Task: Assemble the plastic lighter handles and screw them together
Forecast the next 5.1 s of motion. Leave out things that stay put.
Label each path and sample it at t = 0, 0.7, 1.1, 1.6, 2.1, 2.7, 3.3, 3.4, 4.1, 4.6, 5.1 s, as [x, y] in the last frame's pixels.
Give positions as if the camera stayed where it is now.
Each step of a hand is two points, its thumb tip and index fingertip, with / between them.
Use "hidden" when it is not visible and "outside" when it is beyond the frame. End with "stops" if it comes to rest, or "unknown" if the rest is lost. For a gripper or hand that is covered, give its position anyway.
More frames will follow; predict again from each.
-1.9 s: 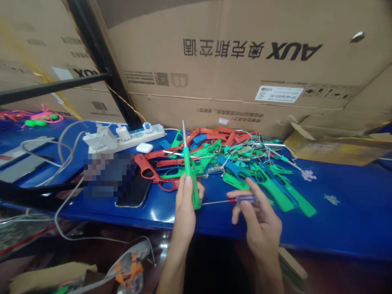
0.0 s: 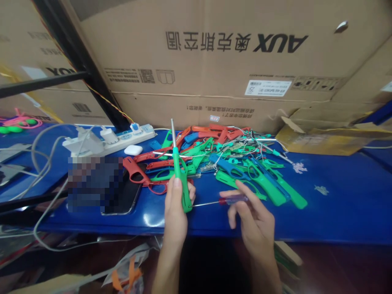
screwdriver with purple and red handle: [222, 202] [222, 199] [221, 200] [221, 203] [220, 203] [221, 202] [219, 198] [219, 203] [218, 205] [219, 210] [220, 207]
left hand: [179, 177]/[190, 191] [178, 177]/[188, 191] [177, 177]/[186, 190] [175, 176]/[186, 189] [176, 178]/[187, 191] [176, 177]/[186, 190] [174, 176]/[185, 190] [176, 176]/[184, 190] [177, 176]/[183, 190] [177, 177]/[184, 185] [177, 178]/[185, 181]
right hand: [237, 200]/[237, 178] [241, 199]/[235, 181] [238, 198]/[239, 175] [233, 201]/[234, 185] [236, 202]/[231, 191] [233, 201]/[237, 178] [233, 200]/[232, 179] [230, 203]/[235, 179] [228, 204]/[218, 198] [225, 204]/[225, 221] [227, 199]/[225, 218]

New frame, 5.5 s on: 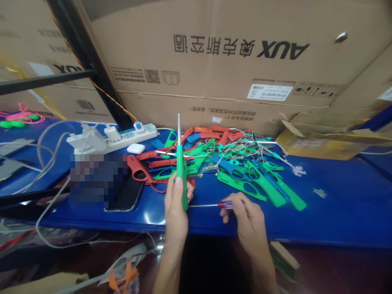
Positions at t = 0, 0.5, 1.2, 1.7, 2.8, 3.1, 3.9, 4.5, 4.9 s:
right hand: [232, 198]/[222, 210] [226, 211]/[222, 206] [225, 199]/[220, 206] [224, 203]/[220, 199] [232, 202]/[223, 190] [229, 194]/[222, 193] [234, 197]/[235, 179] [240, 198]/[238, 183] [239, 200]/[239, 180]

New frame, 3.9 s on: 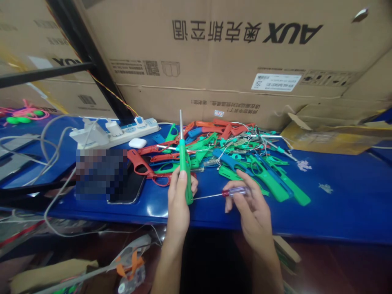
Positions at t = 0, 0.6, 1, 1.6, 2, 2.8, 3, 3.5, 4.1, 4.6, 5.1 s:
right hand: [236, 191]/[236, 173] [241, 192]/[239, 177] [240, 194]/[240, 174] [239, 194]/[239, 178] [240, 193]/[238, 182] [240, 194]/[239, 179] [240, 194]/[242, 177] [240, 192]/[237, 181] [241, 192]/[238, 176] [237, 196]/[239, 180] [234, 195]/[222, 187]

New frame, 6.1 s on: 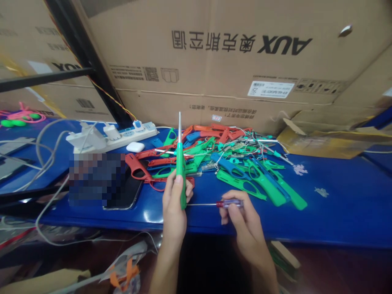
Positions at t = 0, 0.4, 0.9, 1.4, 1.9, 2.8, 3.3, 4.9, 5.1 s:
green utility lighter with metal nozzle: [181, 166] [179, 165] [181, 166] [180, 166] [180, 166] [184, 171] [226, 157] hidden hidden
screwdriver with purple and red handle: [220, 203] [219, 203] [219, 203] [220, 200] [220, 206] [202, 183] hidden [219, 193] [219, 193]
left hand: [183, 174]/[186, 175] [181, 173]/[185, 175] [183, 174]/[186, 175] [183, 174]/[185, 177] [182, 174]/[185, 175] [175, 186]/[196, 179] [194, 195]/[209, 171] [199, 181]/[214, 185] [198, 181]/[214, 186]
right hand: [230, 202]/[223, 201] [228, 200]/[220, 201] [233, 202]/[224, 197] [229, 202]/[227, 194] [223, 200]/[224, 205] [204, 187]/[207, 167] [226, 179]/[226, 167] unknown

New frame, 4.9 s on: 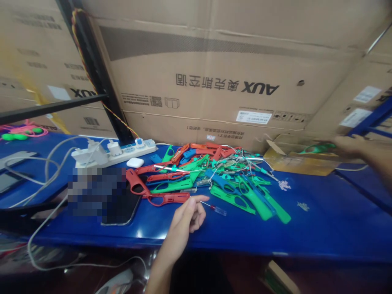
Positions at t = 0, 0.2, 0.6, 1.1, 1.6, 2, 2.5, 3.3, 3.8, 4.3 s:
green plastic handle half: [233, 199] [233, 199] [233, 199] [233, 199] [233, 199] [233, 199] [191, 215] [203, 207] stops
metal lighter nozzle with teal collar and wires: [171, 168] [171, 168] [171, 168] [171, 168] [174, 170] [176, 171] [178, 172] [180, 152] [186, 149] [187, 200]
left hand: [195, 196]/[208, 200] [194, 195]/[208, 201] [201, 201]/[209, 200] [174, 85]/[188, 97] [198, 152]/[195, 157] [184, 150]/[185, 156] [176, 167]/[179, 165] [181, 154]/[185, 153] [186, 155]/[190, 147] [181, 205]/[189, 196]

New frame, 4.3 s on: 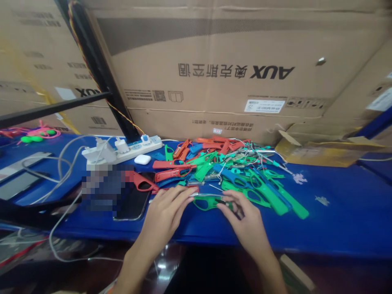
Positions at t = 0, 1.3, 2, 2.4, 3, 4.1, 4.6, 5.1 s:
metal lighter nozzle with teal collar and wires: [195, 194] [193, 200] [192, 202] [192, 201] [192, 202] [196, 203] [196, 204] [200, 203]
small dark plastic lighter part: hidden hidden hidden hidden hidden [282, 180] [230, 197] [205, 208]
left hand: [190, 200]/[198, 190] [190, 202]/[197, 197] [191, 203]/[195, 202] [191, 203]/[196, 199] [193, 206]/[196, 199] [192, 203]/[196, 198] [192, 206]/[199, 195] [200, 214]/[204, 212]
right hand: [221, 204]/[222, 196] [221, 204]/[216, 205] [219, 210]/[213, 207] [218, 219]/[212, 205] [225, 213]/[223, 197] [280, 177]/[281, 180] [231, 197]/[231, 200] [209, 211]/[206, 212]

